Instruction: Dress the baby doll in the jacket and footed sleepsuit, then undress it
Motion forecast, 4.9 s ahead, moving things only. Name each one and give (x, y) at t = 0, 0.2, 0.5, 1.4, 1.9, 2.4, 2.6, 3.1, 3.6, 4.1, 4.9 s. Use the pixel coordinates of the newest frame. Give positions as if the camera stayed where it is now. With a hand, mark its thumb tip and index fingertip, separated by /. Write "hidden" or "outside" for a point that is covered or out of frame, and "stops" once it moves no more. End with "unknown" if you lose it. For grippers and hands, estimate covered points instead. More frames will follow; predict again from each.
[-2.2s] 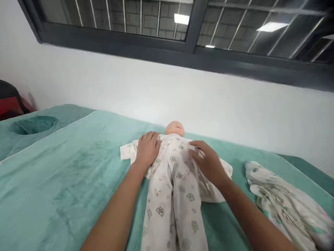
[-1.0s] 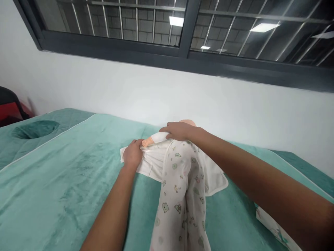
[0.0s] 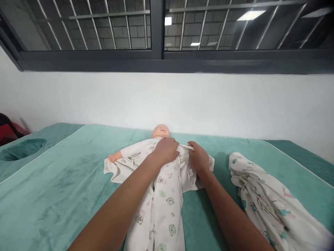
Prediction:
baby doll: (159, 153) (159, 149) (151, 145) (150, 158) stops
baby pants with green animal print: (162, 202) (162, 202) (162, 202) (152, 198) (151, 209) (150, 218) (149, 219) (151, 222) (148, 226) outside hidden
left hand: (178, 152)/(178, 149) (181, 155)/(182, 152) (172, 146)/(175, 143) (147, 152)/(144, 143) (143, 153)/(141, 155) (139, 164)/(138, 166) (132, 184)/(132, 181) (130, 198)/(127, 192) (126, 230)/(123, 226) outside unknown
right hand: (193, 150)/(188, 142) (191, 150)/(187, 144) (196, 148)/(190, 145) (164, 156)/(164, 149) (161, 157)/(167, 162) (155, 180)/(164, 181) (160, 178)/(168, 179) (164, 187)/(167, 190) (163, 219)/(169, 219) outside unknown

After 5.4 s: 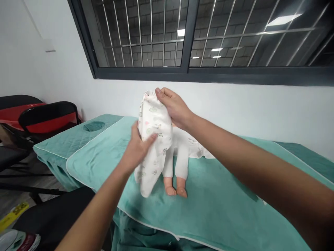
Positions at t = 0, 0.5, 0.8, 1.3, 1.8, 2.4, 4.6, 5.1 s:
baby doll: (178, 143) (175, 143) (176, 142) (172, 130) (141, 120) (142, 126) stops
white baby jacket: (197, 149) (197, 149) (197, 149) (197, 149) (197, 149) (180, 145) hidden (99, 191)
baby pants with green animal print: (154, 139) (150, 161) (151, 162) (151, 162) (151, 162) (151, 148) hidden (102, 189)
left hand: (155, 133)/(143, 118) (147, 152)/(145, 144) (170, 146)/(167, 147) (167, 128)/(164, 133) (135, 123)/(135, 128) (142, 144)/(153, 137) unknown
right hand: (156, 87)/(161, 101) (169, 131)/(170, 129) (181, 127)/(185, 127) (175, 117)/(178, 117) (146, 114)/(146, 112) (173, 133)/(177, 135) (184, 162)/(183, 166) (198, 159)/(194, 162)

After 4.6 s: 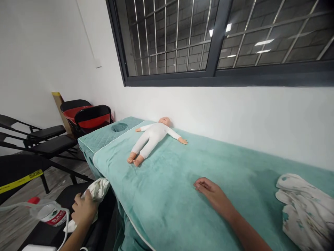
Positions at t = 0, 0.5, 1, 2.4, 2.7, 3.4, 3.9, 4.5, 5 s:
baby jacket with teal print: (308, 213) (308, 213) outside (211, 155) (210, 183) (219, 166) (179, 187) (201, 184) (202, 177)
right hand: (197, 184)/(196, 188) (215, 186)/(210, 188) (329, 224)/(329, 212) (233, 158)/(227, 166) (223, 165)/(212, 163) (278, 154)/(272, 152) (197, 198)/(199, 194) (230, 174)/(221, 170) (270, 181)/(253, 173)

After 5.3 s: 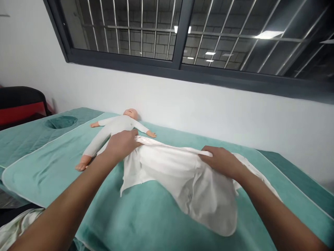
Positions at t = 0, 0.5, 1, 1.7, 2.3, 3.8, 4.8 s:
baby jacket with teal print: (175, 173) (165, 161) (164, 162) (161, 159) (161, 163) stops
left hand: (141, 141)/(136, 140) (158, 150)/(161, 148) (158, 149)/(157, 146) (127, 160)/(128, 156) (122, 159)/(123, 157) (147, 156)/(152, 151) (150, 147)/(151, 141)
right hand: (202, 155)/(202, 157) (169, 152)/(169, 146) (170, 150)/(171, 145) (186, 183)/(179, 182) (204, 157)/(208, 157) (181, 157)/(180, 152) (151, 150)/(153, 144)

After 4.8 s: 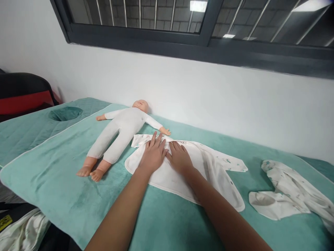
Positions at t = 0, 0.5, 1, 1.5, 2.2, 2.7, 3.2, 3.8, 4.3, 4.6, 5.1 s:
baby doll: (127, 123) (127, 123) (127, 123) (127, 123) (127, 123) (132, 123) (138, 111) (194, 157) (194, 161) (192, 157) (191, 160)
baby jacket with teal print: (183, 173) (183, 173) (181, 170) (178, 171) (178, 171) (178, 171) (178, 171) (178, 171) (160, 173) (153, 173) (162, 173)
left hand: (167, 149)/(167, 141) (170, 157)/(171, 149) (171, 160)/(171, 150) (170, 159)/(170, 150) (138, 136)/(140, 130) unknown
right hand: (167, 152)/(169, 144) (173, 147)/(173, 143) (188, 146)/(183, 144) (184, 148)/(184, 143) (167, 132)/(168, 128) (136, 105)/(142, 111) (140, 91)/(144, 97) (197, 131)/(200, 127) (166, 140)/(165, 136) (159, 142)/(158, 140) (162, 144)/(162, 142)

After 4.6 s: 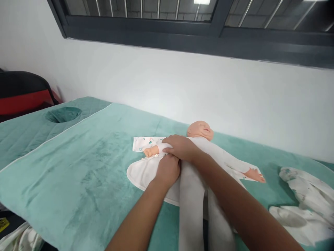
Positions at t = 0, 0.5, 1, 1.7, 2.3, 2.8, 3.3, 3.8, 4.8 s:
baby doll: (201, 164) (201, 169) (201, 173) (201, 162) (194, 167) (195, 165) (194, 169) (184, 163) (190, 173)
baby jacket with teal print: (157, 178) (166, 178) (165, 176) (163, 169) (211, 191) (210, 188) (205, 187) (200, 177) (189, 154)
left hand: (179, 160)/(185, 159) (159, 141)/(159, 145) (160, 141)/(161, 147) (169, 143)/(169, 148) (214, 141)/(211, 147) (208, 169)/(201, 152) (233, 170)/(235, 155) (222, 153)/(227, 152) (204, 142)/(207, 141)
right hand: (165, 148)/(163, 146) (168, 152)/(168, 149) (173, 146)/(177, 146) (215, 139)/(213, 149) (204, 139)/(196, 143) (218, 143)/(214, 153) (248, 154)/(237, 164) unknown

